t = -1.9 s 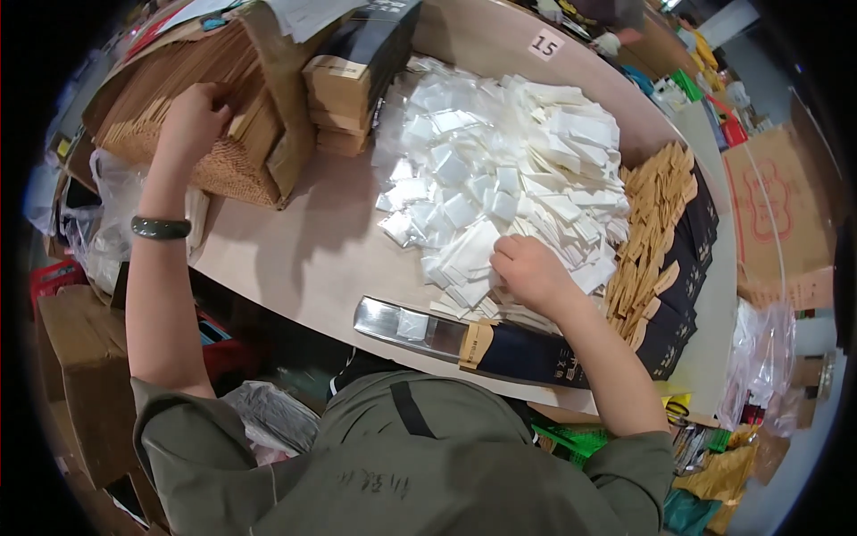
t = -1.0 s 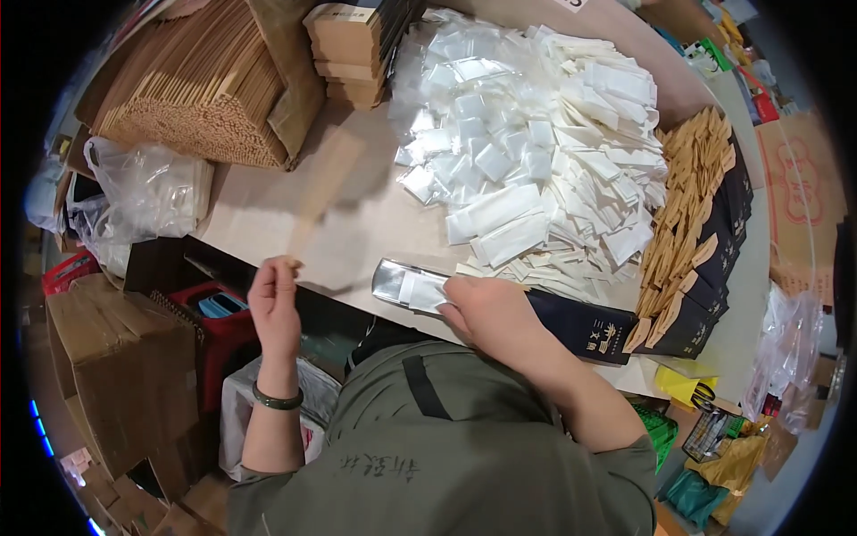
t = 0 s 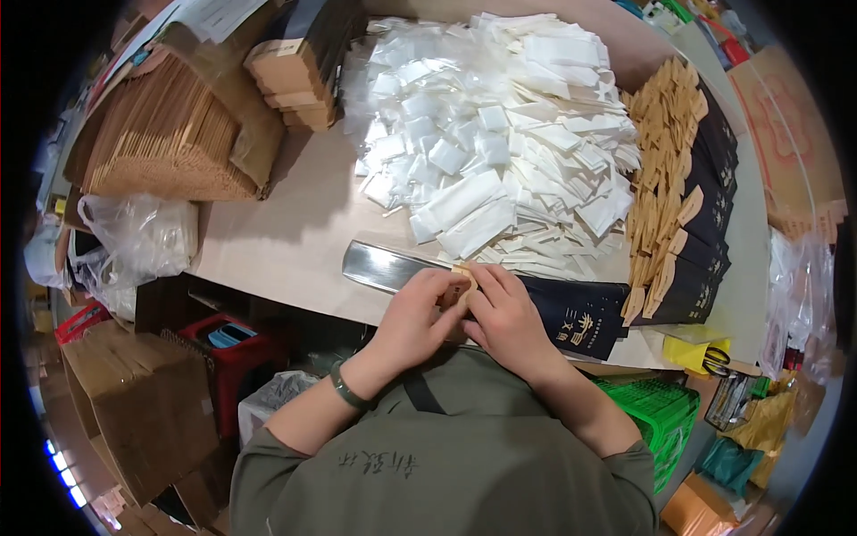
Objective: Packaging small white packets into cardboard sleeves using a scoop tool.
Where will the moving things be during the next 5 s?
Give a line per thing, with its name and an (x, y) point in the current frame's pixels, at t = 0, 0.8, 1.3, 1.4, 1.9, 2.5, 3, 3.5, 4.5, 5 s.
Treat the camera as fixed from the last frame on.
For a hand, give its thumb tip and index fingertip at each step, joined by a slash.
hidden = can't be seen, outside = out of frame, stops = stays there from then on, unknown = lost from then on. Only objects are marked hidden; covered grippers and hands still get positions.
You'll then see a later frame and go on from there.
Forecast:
metal scoop: (388, 268) (558, 348) (506, 318) (473, 311) (531, 363) (423, 306) (417, 300) (421, 300) (426, 303) (395, 288)
navy cardboard sleeve: (546, 311) (689, 279) stops
navy cardboard sleeve: hidden (550, 306) (532, 309) (507, 312) (550, 324) (552, 327) (540, 324) stops
white paper packet: hidden hidden hidden hidden hidden hidden hidden hidden (483, 204) (401, 283)
small clear packet: hidden hidden hidden hidden hidden hidden hidden hidden (413, 294) (385, 283)
left hand: (455, 313)/(453, 280) (469, 377)/(470, 349) (442, 371)/(448, 328) (425, 366)/(424, 328) (467, 392)/(471, 359) (385, 336)/(382, 299) (412, 332)/(426, 276) (400, 298)/(402, 261) (406, 312)/(410, 286) (245, 167)/(240, 148)
right hand: (465, 325)/(468, 297) (502, 330)/(509, 301) (474, 321)/(483, 306) (451, 321)/(454, 301) (512, 340)/(520, 315) (476, 319)/(489, 326) (509, 308)/(516, 311) (542, 262)/(550, 263) (485, 236)/(490, 239) (431, 302)/(435, 297)

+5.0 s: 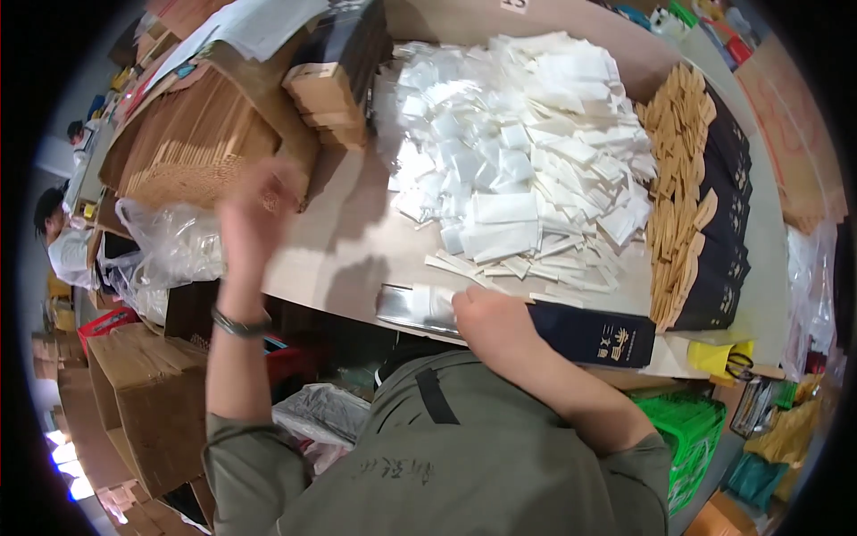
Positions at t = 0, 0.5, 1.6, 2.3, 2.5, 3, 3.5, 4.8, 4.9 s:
metal scoop: (420, 310) (420, 310) (420, 310) (454, 296) (559, 377) (454, 323) (449, 326) (447, 326) (434, 325)
navy cardboard sleeve: (573, 334) (573, 334) (577, 344) (715, 293) stops
white paper packet: (437, 303) (436, 321) (455, 300) hidden hidden hidden hidden hidden hidden
white paper packet: hidden hidden hidden hidden hidden hidden hidden (459, 256) (439, 298)
left hand: (289, 189)/(284, 172) (229, 147)/(229, 144) (427, 304)/(428, 291) (447, 364)/(448, 333) (505, 398)/(521, 366) (432, 354)/(428, 309) (448, 352)/(463, 301) (422, 325)/(410, 328) (401, 312)/(389, 311)
right hand: (465, 321)/(469, 317) (455, 335)/(457, 324) (504, 358)/(515, 333) (620, 308)/(633, 294) (532, 351)/(533, 326) (504, 331)/(519, 329) (490, 324)/(495, 320) (485, 278)/(495, 275) (466, 309)/(476, 305)

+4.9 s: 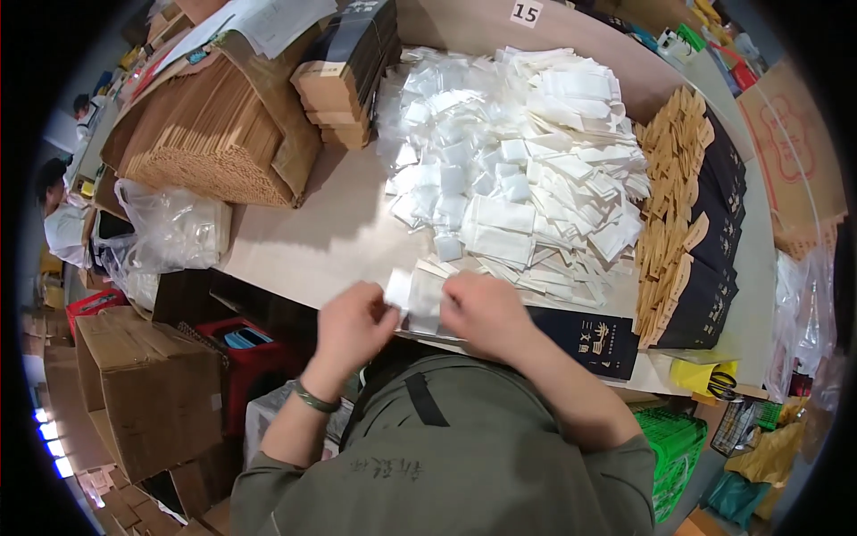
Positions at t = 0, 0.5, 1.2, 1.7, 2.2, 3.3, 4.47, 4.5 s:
metal scoop: (422, 323) (422, 323) (422, 323) (422, 323) (446, 312) (435, 324) (419, 318) (419, 318)
navy cardboard sleeve: (560, 338) (560, 338) (556, 336) (556, 341) (568, 344) (700, 306) stops
wooden chopsticks: hidden hidden (300, 227) (448, 314) hidden hidden hidden hidden
white paper packet: (423, 292) (418, 313) (419, 315) hidden hidden hidden hidden hidden
small clear packet: hidden hidden hidden hidden hidden hidden (416, 243) (416, 261)
left hand: (384, 304)/(372, 303) (252, 130)/(247, 129) (271, 273)/(274, 264) (407, 309)/(414, 302) (437, 333)/(444, 284) (395, 356)/(404, 306) (412, 229)/(402, 204) (410, 258)/(400, 230)
right hand: (450, 305)/(459, 302) (446, 329)/(440, 312) (480, 348)/(483, 320) (477, 355)/(485, 331) (484, 347)/(478, 321) (495, 323)/(499, 326) (552, 286)/(557, 279) (543, 284)/(547, 278)

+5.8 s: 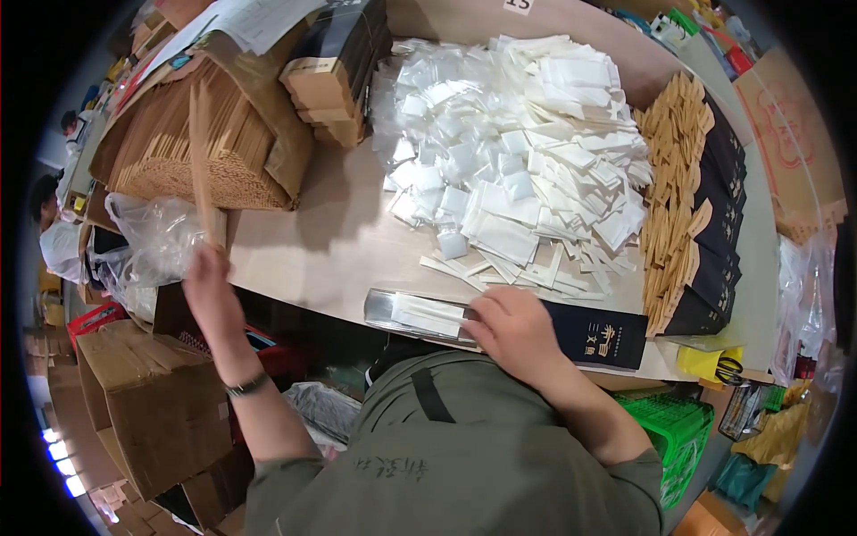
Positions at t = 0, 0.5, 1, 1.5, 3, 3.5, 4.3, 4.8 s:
metal scoop: (415, 315) (415, 315) (441, 315) (571, 368) (430, 307) stops
navy cardboard sleeve: (569, 332) (561, 332) (574, 335) (707, 291) stops
navy cardboard sleeve: hidden hidden hidden (593, 333) (575, 336) stops
wooden chopsticks: (202, 163) (449, 319) hidden hidden hidden hidden hidden hidden
white paper packet: (431, 315) (449, 309) hidden hidden hidden hidden hidden hidden
white paper packet: hidden hidden hidden hidden hidden hidden (546, 259) (441, 301)
small clear packet: hidden hidden hidden hidden hidden hidden (441, 181) (422, 303)
left hand: (214, 242)/(227, 247) (412, 316)/(413, 307) (443, 335)/(442, 285) (494, 392)/(513, 351) (445, 216)/(448, 195) (457, 206)/(457, 200) (430, 189)/(436, 186) (312, 203)/(303, 178)
right hand: (466, 336)/(473, 312) (478, 356)/(488, 332) (485, 350)/(477, 325) (525, 341)/(526, 317) (553, 263)/(554, 258) (516, 246)/(519, 246) (550, 270)/(546, 270) (463, 314)/(470, 310)

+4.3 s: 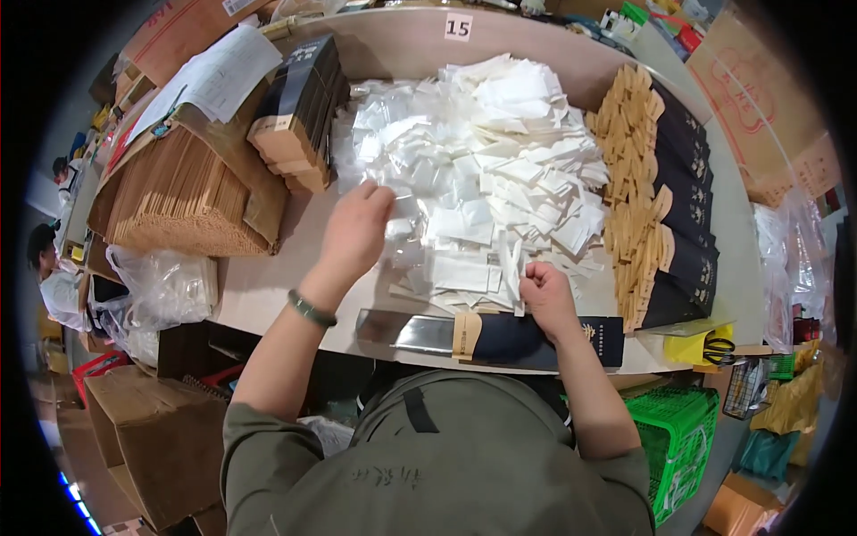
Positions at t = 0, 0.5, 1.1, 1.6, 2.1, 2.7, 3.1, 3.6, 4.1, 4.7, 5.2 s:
metal scoop: (407, 332) (407, 332) (407, 332) (407, 332) (407, 332) (435, 293) (454, 310) (427, 336) (390, 330) stops
navy cardboard sleeve: (529, 340) (529, 340) (526, 340) (536, 332) (524, 340) (670, 302) stops
wooden chopsticks: hidden hidden hidden (392, 343) (422, 324) hidden hidden hidden hidden hidden hidden
white paper packet: (512, 272) (415, 325) (415, 332) (416, 328) hidden hidden hidden hidden hidden hidden hidden
white paper packet: hidden hidden hidden hidden hidden hidden hidden hidden hidden (454, 269) (402, 332)
small clear packet: (399, 214) (395, 328) hidden hidden hidden hidden hidden hidden hidden hidden hidden
small clear packet: hidden hidden hidden hidden hidden hidden hidden hidden (402, 244) (407, 338) hidden
left hand: (390, 223)/(395, 219) (285, 248)/(274, 227) (170, 178)/(169, 164) (323, 332)/(322, 331) (407, 324)/(405, 314) (415, 357)/(396, 334) (422, 368)/(416, 339) (412, 369)/(417, 319) (395, 239)/(401, 228) (254, 231)/(248, 213) (194, 185)/(195, 174)
right hand: (516, 282)/(512, 283) (435, 334)/(441, 330) (442, 332)/(444, 317) (472, 366)/(471, 336) (460, 360)/(460, 334) (603, 281)/(615, 269) (477, 344)/(495, 337) (456, 332)/(464, 334) (549, 289)/(549, 288) (473, 279)/(477, 277) (423, 346)/(426, 340)

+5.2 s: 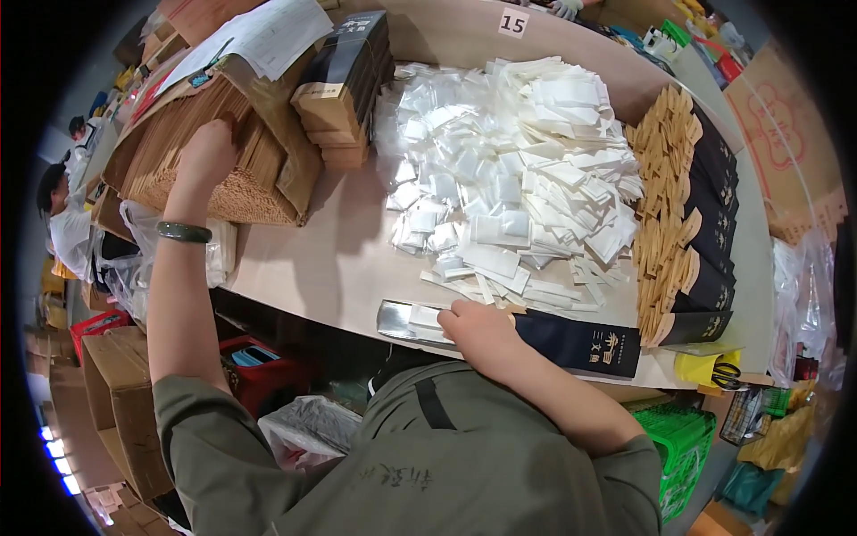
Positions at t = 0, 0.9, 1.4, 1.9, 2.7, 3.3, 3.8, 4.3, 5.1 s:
metal scoop: (412, 323) (412, 323) (480, 314) (483, 299) (426, 307) stops
navy cardboard sleeve: (562, 342) (555, 344) (622, 315) (694, 330) stops
navy cardboard sleeve: hidden hidden (550, 349) (575, 342) (561, 341) (561, 341) (561, 341) (564, 343) (553, 346)
wooden chopsticks: hidden hidden hidden hidden hidden hidden hidden (201, 125) (460, 307)
white paper packet: (427, 319) (443, 301) hidden hidden hidden hidden hidden hidden hidden
white paper packet: hidden hidden hidden hidden hidden (494, 235) (432, 314) (444, 312) hidden
small clear packet: hidden hidden hidden hidden (428, 226) (451, 322) hidden hidden hidden
left hand: (226, 143)/(228, 132) (434, 315)/(434, 305) (418, 334)/(417, 303) (436, 352)/(433, 325) (430, 243)/(431, 214) (427, 329)/(436, 307) (232, 131)/(233, 127) (194, 179)/(198, 173) (452, 316)/(451, 299)
right hand: (448, 335)/(451, 330) (484, 357)/(488, 332) (562, 315)/(565, 302) (498, 345)/(516, 334) (555, 301)/(561, 294) (500, 267)/(505, 264) (458, 320)/(460, 320) (478, 329)/(482, 312) (485, 357)/(491, 329)

